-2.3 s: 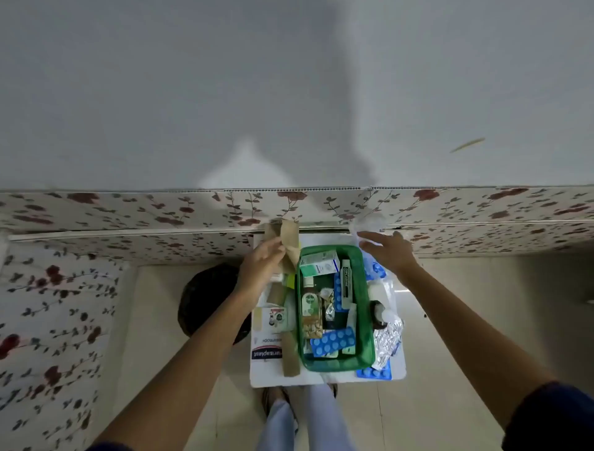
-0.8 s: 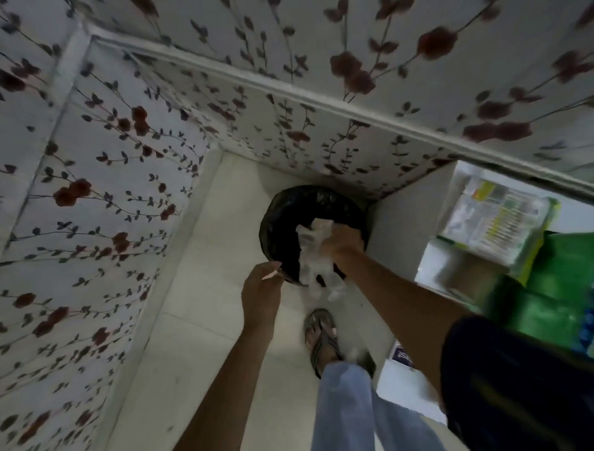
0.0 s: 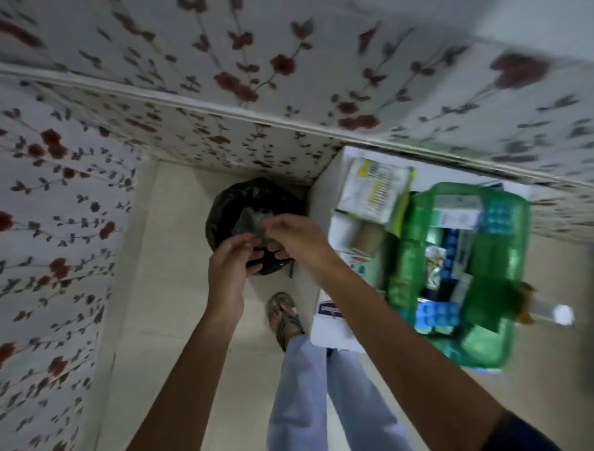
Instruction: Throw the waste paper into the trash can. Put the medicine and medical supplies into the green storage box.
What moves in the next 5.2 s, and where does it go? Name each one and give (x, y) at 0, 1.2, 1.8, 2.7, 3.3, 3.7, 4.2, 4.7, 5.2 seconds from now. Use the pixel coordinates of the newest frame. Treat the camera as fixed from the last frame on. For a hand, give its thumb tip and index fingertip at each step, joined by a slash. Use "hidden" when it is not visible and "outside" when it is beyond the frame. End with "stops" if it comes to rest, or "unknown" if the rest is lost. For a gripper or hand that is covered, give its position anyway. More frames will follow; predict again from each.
crumpled translucent white wrapper: (249, 224) (297, 245) stops
large brown Dettol bottle: (538, 307) outside (497, 295) (553, 280) stops
tan bandage roll: hidden (379, 307) (482, 300) (449, 324) stops
silver foil pill strip: (550, 351) (550, 351) (550, 351) (507, 338) (462, 313) (461, 308) hidden hidden hidden
Hansaplast plaster packet: (343, 284) (343, 284) (343, 284) (343, 284) (354, 286) (362, 302) (510, 326) (499, 320) (488, 348)
blue pill blister pack: (515, 378) (515, 378) (515, 378) (515, 378) (515, 378) (515, 378) (506, 360) outside (578, 337)
left hand: (249, 247)/(256, 237) (397, 338)/(375, 315) (497, 329)/(487, 295) (431, 284)/(433, 257) (370, 292)/(326, 267) (358, 289)/(349, 282) (497, 310)/(490, 276) (485, 306)/(472, 263) (413, 244)/(408, 210)
right hand: (268, 229)/(259, 226) outside (514, 264)/(493, 246) (539, 321)/(542, 312) (519, 289)/(504, 270) (534, 331)/(540, 314) (487, 350)/(499, 328) outside/(584, 302) (550, 267)/(532, 243)

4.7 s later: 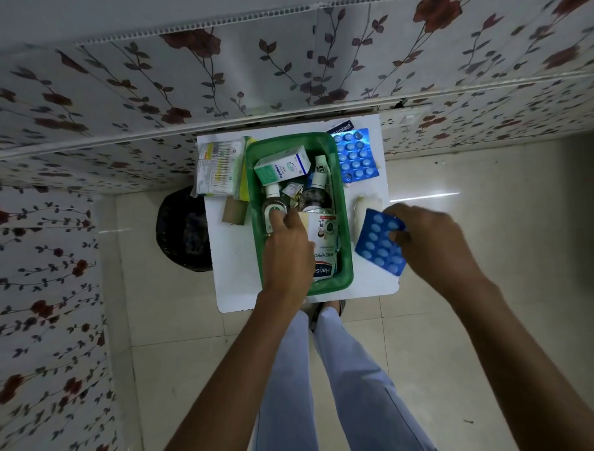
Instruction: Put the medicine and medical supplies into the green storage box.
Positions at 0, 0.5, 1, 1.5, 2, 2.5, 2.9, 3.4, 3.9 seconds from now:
Hansaplast plaster packet: (320, 245) (312, 270) (312, 270) (312, 270) (312, 270) hidden hidden hidden hidden
blue pill blister pack: (381, 242) (307, 239) (307, 239) (307, 239) (307, 239) (307, 239) (307, 239) hidden hidden
blue pill blister pack: (355, 155) (355, 155) (347, 153) (328, 148) (284, 203) (276, 203) (276, 203) (276, 203) (272, 200)
cotton swab packet: (221, 167) (221, 167) (222, 165) (192, 167) (220, 196) (316, 246) (313, 255) stops
white gauze roll: (366, 210) (366, 210) (366, 210) (366, 210) (366, 210) (366, 210) (370, 209) (291, 238) (276, 258)
tan bandage roll: (235, 210) (235, 210) (235, 210) (235, 210) (235, 210) (235, 210) (227, 193) (224, 204) (240, 201)
left hand: (311, 236)/(292, 205) (217, 206)/(207, 181) (232, 172)/(216, 172) (194, 175)/(186, 164) (218, 208)/(203, 190) (313, 256)/(288, 221) (225, 202)/(217, 181) (238, 202)/(224, 199) (252, 192)/(224, 175)
right hand: (395, 225)/(387, 207) (333, 188)/(320, 172) (343, 173)/(343, 121) (345, 129)/(339, 104) (297, 183)/(289, 169) (384, 197)/(382, 179) (363, 214)/(368, 191) (298, 217)/(290, 200) (285, 224)/(278, 215)

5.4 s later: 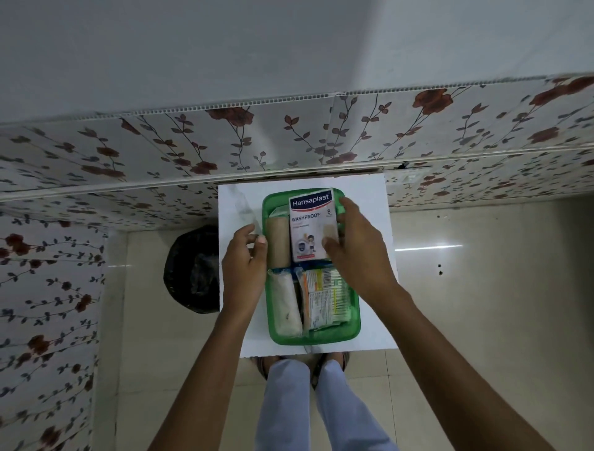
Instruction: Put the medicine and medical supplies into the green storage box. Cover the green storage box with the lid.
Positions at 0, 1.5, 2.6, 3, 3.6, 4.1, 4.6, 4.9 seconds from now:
Hansaplast plaster packet: (313, 225) (298, 241) (298, 241) hidden hidden hidden hidden hidden
green storage box: (311, 266) (311, 265) (298, 268) (302, 272) (303, 273) (302, 273) (313, 272) (313, 271)
yellow lid with green rim: hidden hidden (336, 214) (319, 261) (303, 266) (302, 268) (313, 266) (313, 265)
left hand: (260, 234)/(254, 221) (267, 265)/(275, 239) (257, 273)/(262, 247) (261, 263)/(261, 240) (273, 252)/(275, 241) (276, 257)/(273, 247) (274, 205)/(271, 197) (274, 206)/(272, 201)
right hand: (325, 238)/(334, 201) (352, 229)/(342, 207) (343, 254)/(364, 241) (298, 279)/(317, 255) (322, 257)/(350, 225) (321, 258)/(350, 229) (327, 187)/(338, 184) (328, 190)/(338, 188)

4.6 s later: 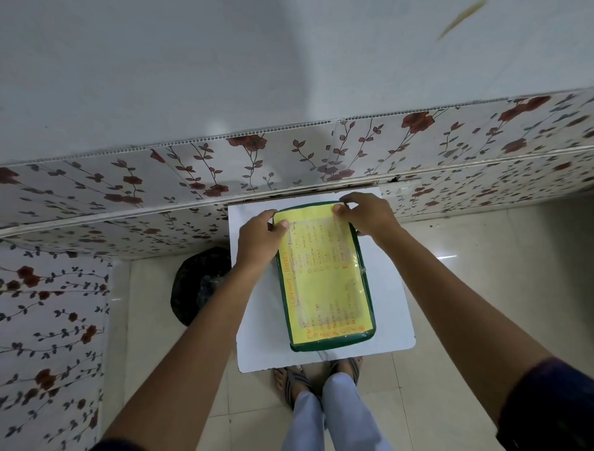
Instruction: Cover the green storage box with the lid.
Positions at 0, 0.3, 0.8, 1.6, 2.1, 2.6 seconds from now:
green storage box: (325, 279) (324, 278) (322, 275) (320, 267) (319, 268) (325, 272)
left hand: (286, 219)/(281, 212) (285, 220)/(282, 216) (290, 251)/(288, 250) (295, 276)/(288, 256) (299, 312)/(291, 274) (306, 317)/(292, 277)
right hand: (333, 200)/(341, 197) (333, 202)/(340, 201) (340, 235)/(344, 225) (346, 266)/(348, 247) (350, 311)/(356, 268) (357, 318)/(363, 274)

